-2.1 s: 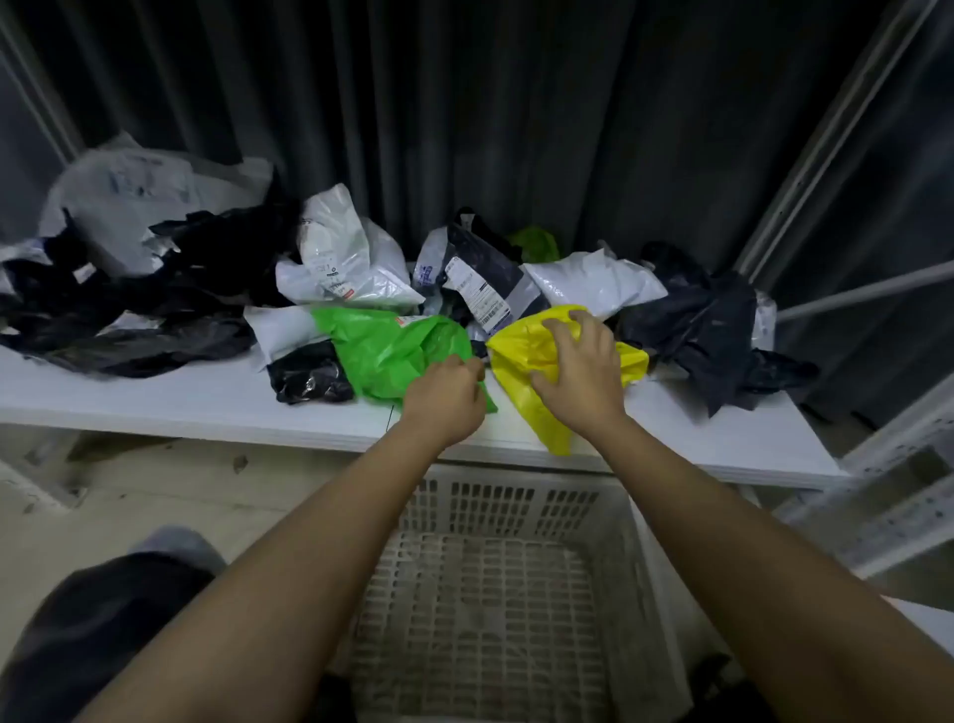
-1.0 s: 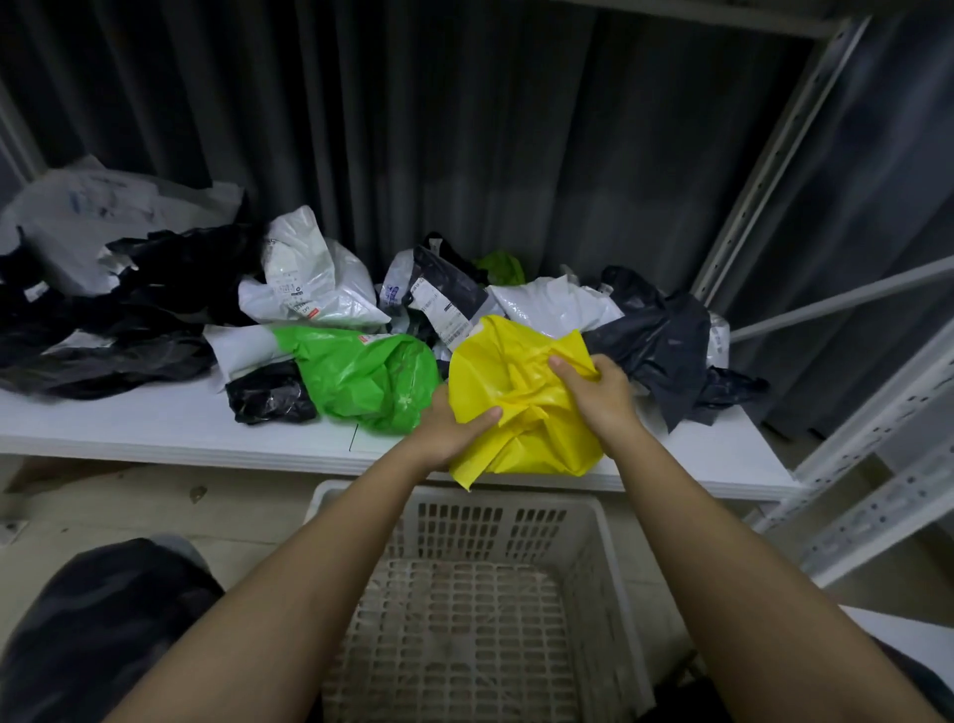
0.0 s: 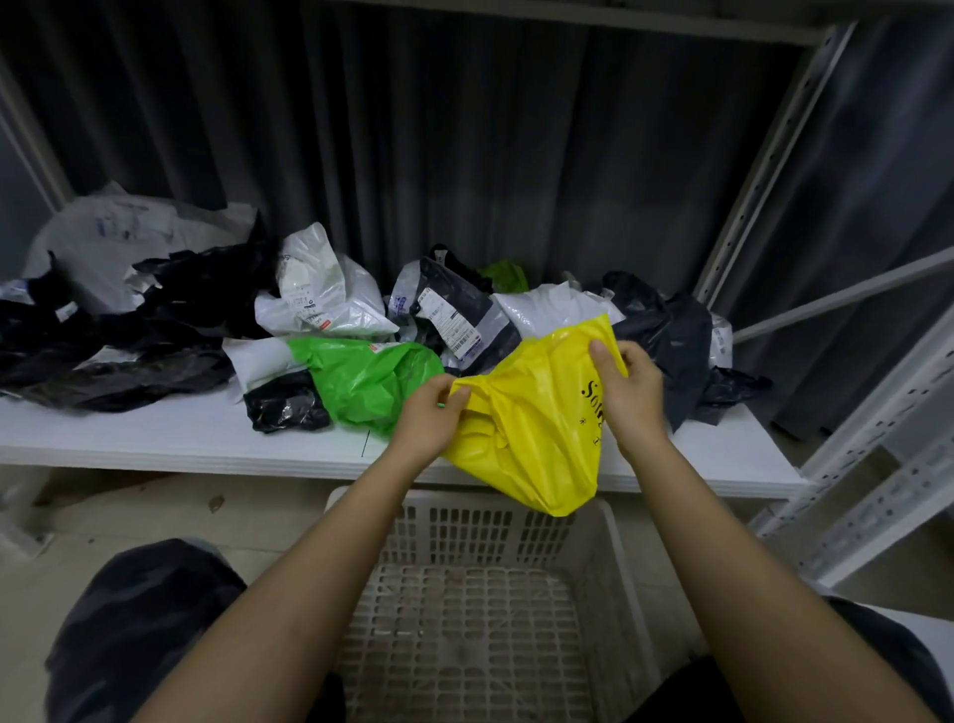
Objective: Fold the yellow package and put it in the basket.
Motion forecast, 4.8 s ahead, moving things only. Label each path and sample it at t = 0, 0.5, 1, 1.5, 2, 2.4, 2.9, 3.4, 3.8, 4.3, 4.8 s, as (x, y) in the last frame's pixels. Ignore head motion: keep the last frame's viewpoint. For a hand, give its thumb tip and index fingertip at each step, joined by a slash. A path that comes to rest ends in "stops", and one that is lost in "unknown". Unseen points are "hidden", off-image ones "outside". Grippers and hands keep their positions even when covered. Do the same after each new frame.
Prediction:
yellow plastic package: (537, 414) (535, 440) (522, 414) (519, 394) (522, 400) (505, 404) (514, 419) stops
left hand: (469, 386)/(466, 400) (449, 346)/(450, 374) (471, 373)/(464, 379) (509, 406)/(484, 388) (478, 408)/(473, 416) (453, 393)/(440, 400) (442, 408)/(434, 414) (445, 423)/(440, 427) (447, 429)/(441, 431) stops
right hand: (595, 341)/(590, 357) (629, 360)/(617, 386) (593, 358)/(575, 367) (577, 405)/(573, 397) (591, 392)/(592, 382) (573, 404)/(564, 391) (593, 424)/(583, 409) (484, 403)/(498, 366) (481, 407)/(495, 372) (480, 411)/(496, 373) (480, 415)/(496, 378)

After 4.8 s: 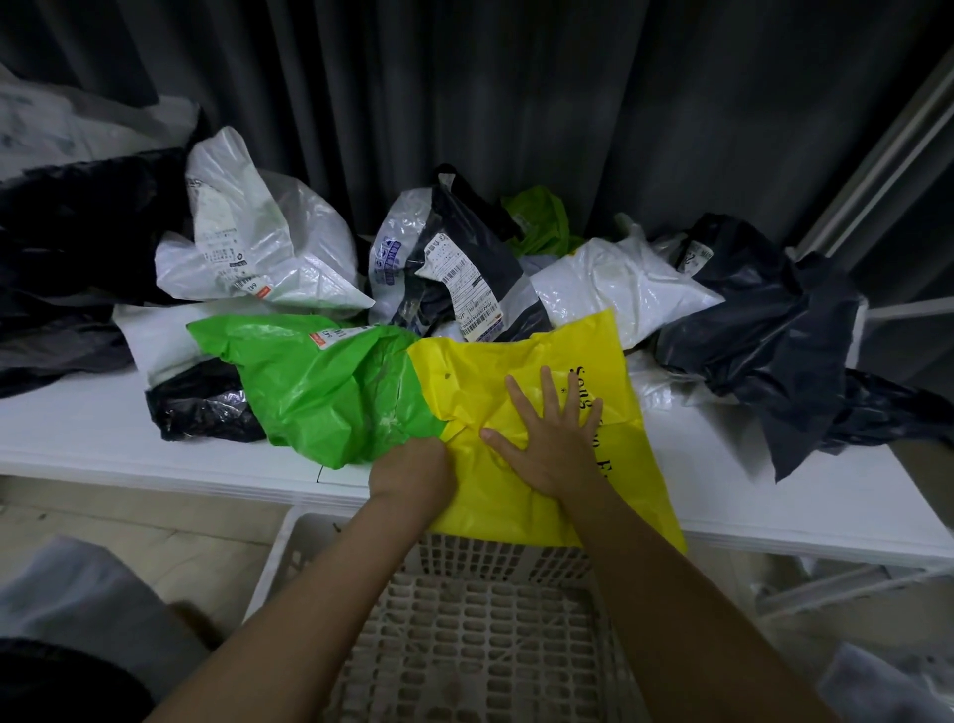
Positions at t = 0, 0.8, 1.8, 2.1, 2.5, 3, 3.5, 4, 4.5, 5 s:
yellow plastic package: (534, 435) (536, 446) (525, 467) (533, 481) (530, 493) (513, 494) (519, 491) (528, 472) (529, 474) (533, 483)
left hand: (430, 454)/(426, 455) (498, 476)/(487, 400) (451, 437)/(433, 436) (434, 421)/(426, 445) (419, 443)/(413, 466) (424, 428)/(420, 441) (471, 460)/(484, 409) (547, 420)/(541, 370) (538, 435)/(514, 378) (539, 436)/(513, 384)
right hand: (486, 431)/(513, 371) (589, 437)/(637, 390) (652, 441)/(648, 427) (666, 457)/(662, 448) (654, 475)/(660, 442) (487, 352)/(490, 351) (507, 326)/(514, 326) (529, 451)/(540, 390) (527, 464)/(561, 393) (525, 465)/(558, 397)

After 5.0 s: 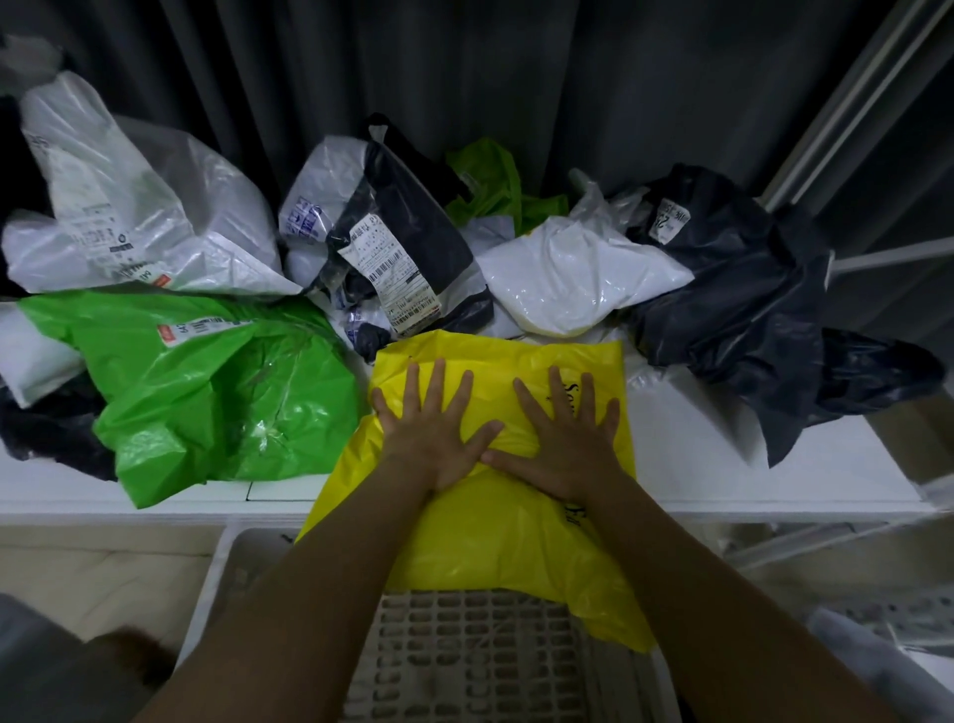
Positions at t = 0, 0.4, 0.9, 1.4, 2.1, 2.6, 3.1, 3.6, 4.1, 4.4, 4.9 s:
yellow plastic package: (495, 477) (503, 479) (489, 483) (451, 468) (451, 468) (451, 468) (451, 468) (451, 468) (442, 470) (486, 465) (483, 471)
black and gray labeled package: (380, 250) (380, 250) (380, 250) (382, 236) (330, 100) (395, 85) (271, 43) outside outside stops
left hand: (500, 423)/(470, 365) (505, 416)/(466, 360) (427, 351)/(432, 296) (410, 331)/(415, 311) (369, 295)/(379, 277) (308, 225)/(302, 210) outside outside (360, 363)/(365, 307) (409, 349)/(407, 293) (369, 316)/(372, 284)
right hand: (486, 456)/(519, 377) (545, 407)/(559, 379) (566, 399)/(582, 351) (423, 267)/(446, 213) (381, 80)/(377, 96) (431, 81)/(433, 90) (253, 58)/(289, 52) (91, 79)/(111, 45) (466, 391)/(461, 378) (558, 361)/(582, 331) (601, 361)/(598, 318)

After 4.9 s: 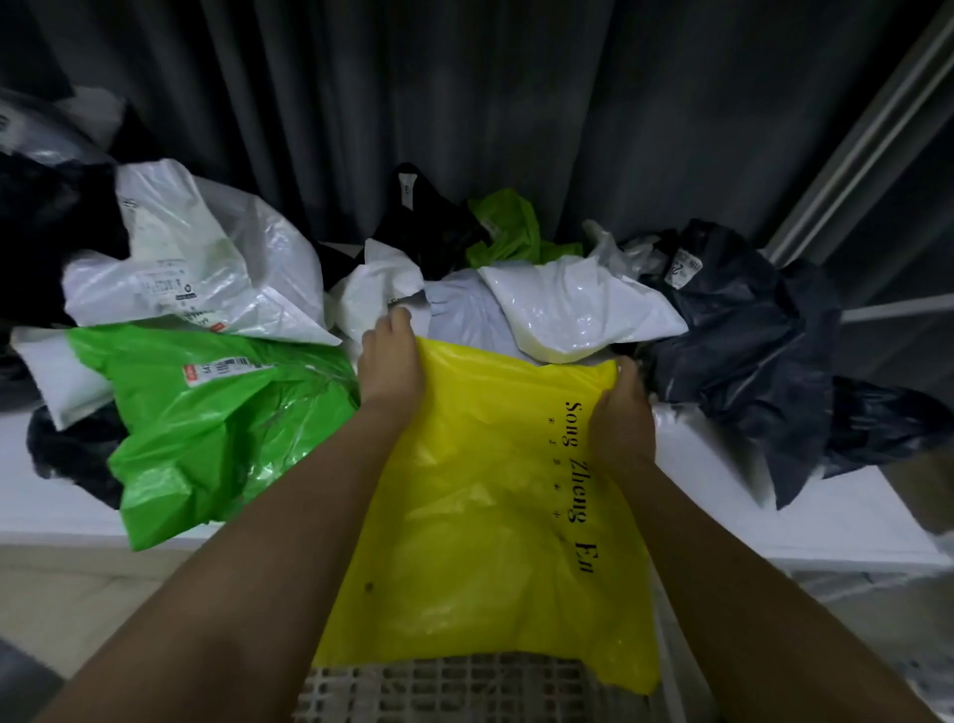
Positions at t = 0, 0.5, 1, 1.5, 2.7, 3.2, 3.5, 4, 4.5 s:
left hand: (395, 351)/(399, 321) (508, 440)/(474, 382) (507, 444)/(460, 384) (510, 441)/(480, 382) (361, 641)/(381, 581) (457, 674)/(477, 543) (419, 603)/(483, 533) (375, 588)/(434, 511) (517, 594)/(474, 493)
right hand: (616, 401)/(614, 359) (499, 432)/(516, 382) (509, 435)/(528, 388) (483, 530)/(495, 465) (616, 647)/(593, 574) (518, 722)/(536, 550) (601, 627)/(556, 544) (651, 624)/(660, 629) (551, 578)/(555, 525)

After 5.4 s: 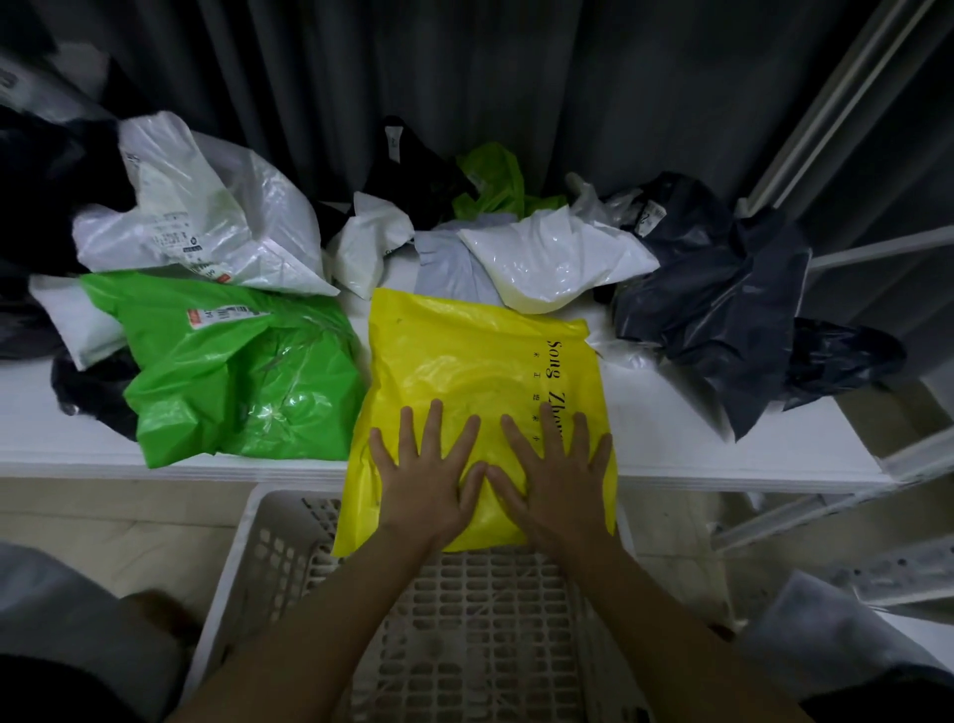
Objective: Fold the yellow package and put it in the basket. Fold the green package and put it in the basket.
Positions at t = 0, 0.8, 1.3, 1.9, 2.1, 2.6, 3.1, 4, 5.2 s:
yellow plastic package: (477, 425) (477, 442) (478, 429) (496, 519) (508, 589) (494, 623) (488, 646) (477, 656) (476, 609)
bright green plastic package: (236, 367) (236, 367) (236, 367) (236, 367) (236, 367) (236, 367) (236, 367) (236, 367) (312, 361)
left hand: (484, 463)/(471, 425) (486, 394)/(476, 351) (485, 392)/(462, 346) (457, 519)/(445, 488) (394, 585)/(346, 556) (384, 618)/(346, 591) (397, 612)/(383, 609) (415, 585)/(414, 597) (273, 406)/(240, 354)
right hand: (487, 459)/(508, 423) (494, 400)/(498, 358) (555, 399)/(586, 375) (626, 530)/(619, 517) (634, 626)/(608, 584) (537, 637)/(536, 596) (575, 624)/(581, 574) (493, 599)/(488, 580) (390, 420)/(387, 383)

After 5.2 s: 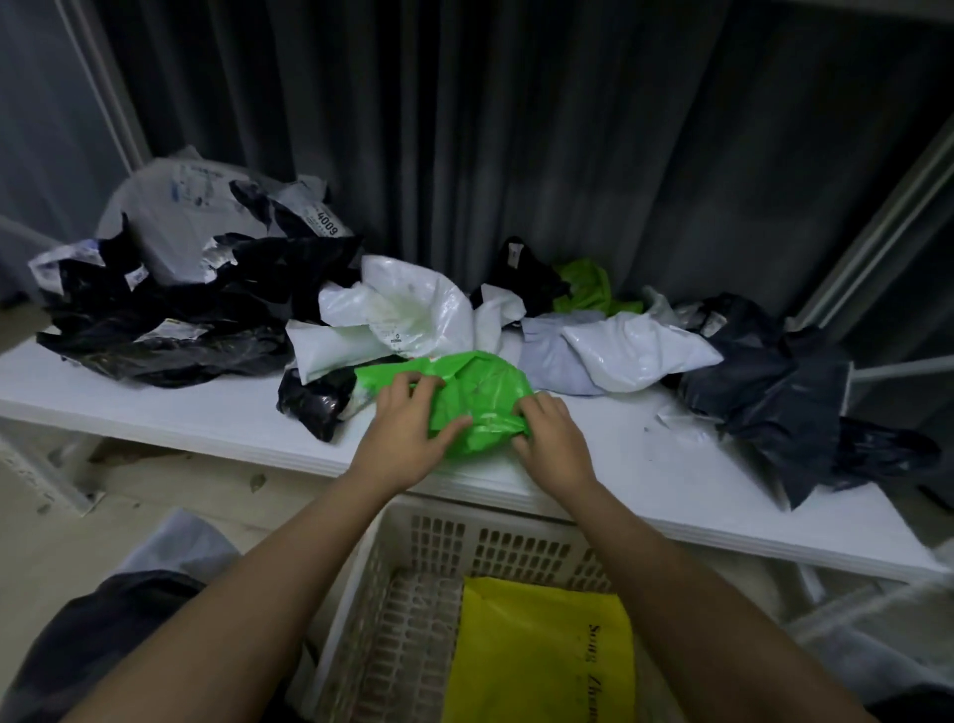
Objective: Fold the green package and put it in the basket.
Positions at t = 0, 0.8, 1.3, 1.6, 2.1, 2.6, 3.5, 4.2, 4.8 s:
bright green plastic package: (462, 400) (554, 440) (545, 467) (550, 469) (541, 472) (540, 475) (540, 477) (538, 483) (539, 486)
left hand: (464, 417)/(440, 383) (507, 437)/(493, 435) (534, 434)/(530, 406) (536, 455)/(534, 407) (554, 426)/(550, 396) (549, 438)/(544, 407) (548, 446)/(543, 414) (544, 444)/(542, 414) (536, 427)/(526, 394)
right hand: (520, 447)/(520, 420) (590, 469)/(612, 475) (545, 493)/(538, 433) (545, 444)/(548, 404) (555, 429)/(557, 402) (554, 443)/(552, 410) (552, 446)/(549, 416) (551, 424)/(555, 399) (551, 432)/(555, 405)

